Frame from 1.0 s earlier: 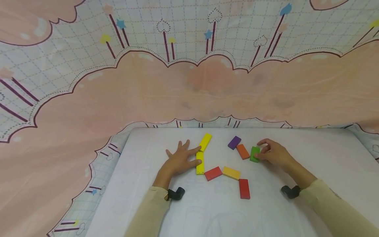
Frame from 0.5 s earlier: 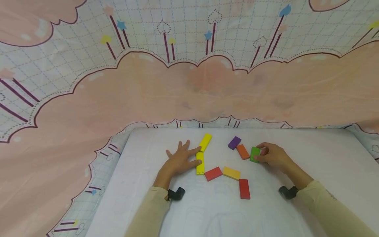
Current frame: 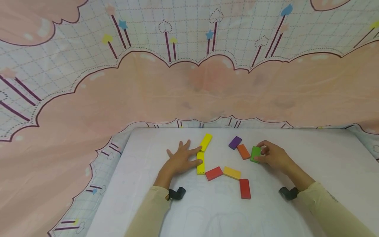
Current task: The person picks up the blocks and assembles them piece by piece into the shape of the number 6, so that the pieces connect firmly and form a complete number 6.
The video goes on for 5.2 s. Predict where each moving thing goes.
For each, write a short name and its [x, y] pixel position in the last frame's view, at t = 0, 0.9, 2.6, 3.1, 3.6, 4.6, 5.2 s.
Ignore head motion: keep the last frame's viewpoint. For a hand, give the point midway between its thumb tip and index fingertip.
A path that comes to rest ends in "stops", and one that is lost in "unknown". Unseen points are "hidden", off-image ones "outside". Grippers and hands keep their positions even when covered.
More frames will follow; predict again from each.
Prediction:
green block: [256, 155] [257, 156] [243, 173] [240, 177] [238, 182] [233, 198] [232, 200]
right hand: [251, 153] [251, 151] [238, 173] [236, 178] [235, 183] [230, 200] [230, 202]

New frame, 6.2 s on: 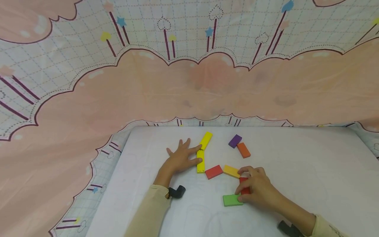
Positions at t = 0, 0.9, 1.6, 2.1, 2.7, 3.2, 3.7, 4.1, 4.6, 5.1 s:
right hand: [232, 196] [239, 189] [234, 194] [232, 201] [234, 202] [235, 200] [235, 200] [234, 191] [238, 165] [239, 152]

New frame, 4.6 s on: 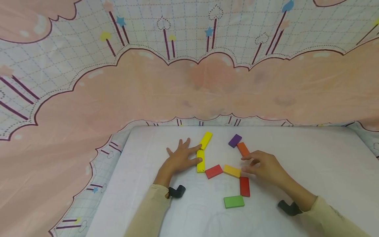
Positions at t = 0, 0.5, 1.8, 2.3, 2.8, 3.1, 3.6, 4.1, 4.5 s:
orange block: [243, 149] [243, 149] [244, 150] [246, 152] [242, 155] [236, 160] [226, 171] [219, 179] [216, 186]
right hand: [237, 166] [239, 152] [239, 148] [241, 147] [238, 151] [232, 156] [221, 166] [214, 175] [211, 182]

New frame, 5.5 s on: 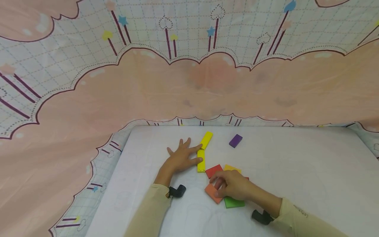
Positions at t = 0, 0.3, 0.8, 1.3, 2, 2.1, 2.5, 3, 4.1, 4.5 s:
right hand: [208, 190] [207, 191] [206, 193] [206, 194] [207, 194] [207, 194] [207, 194] [207, 194] [215, 172] [227, 152]

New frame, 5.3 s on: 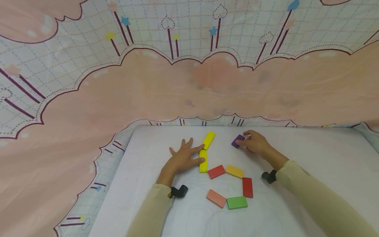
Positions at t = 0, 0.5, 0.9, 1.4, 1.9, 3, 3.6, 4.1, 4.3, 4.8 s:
purple block: [238, 141] [238, 141] [238, 141] [238, 142] [240, 145] [219, 165] [210, 175] [207, 178] [206, 179] [205, 180]
right hand: [236, 138] [234, 141] [234, 141] [234, 143] [235, 143] [215, 163] [206, 173] [203, 176] stops

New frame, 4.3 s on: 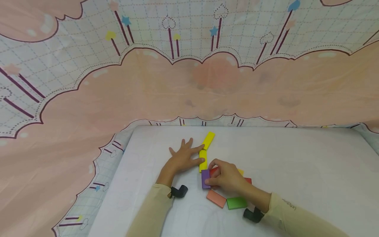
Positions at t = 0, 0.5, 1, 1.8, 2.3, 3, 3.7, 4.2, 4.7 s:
right hand: [202, 177] [202, 179] [201, 180] [202, 178] [201, 181] [202, 181] [209, 174] [212, 170] [229, 170]

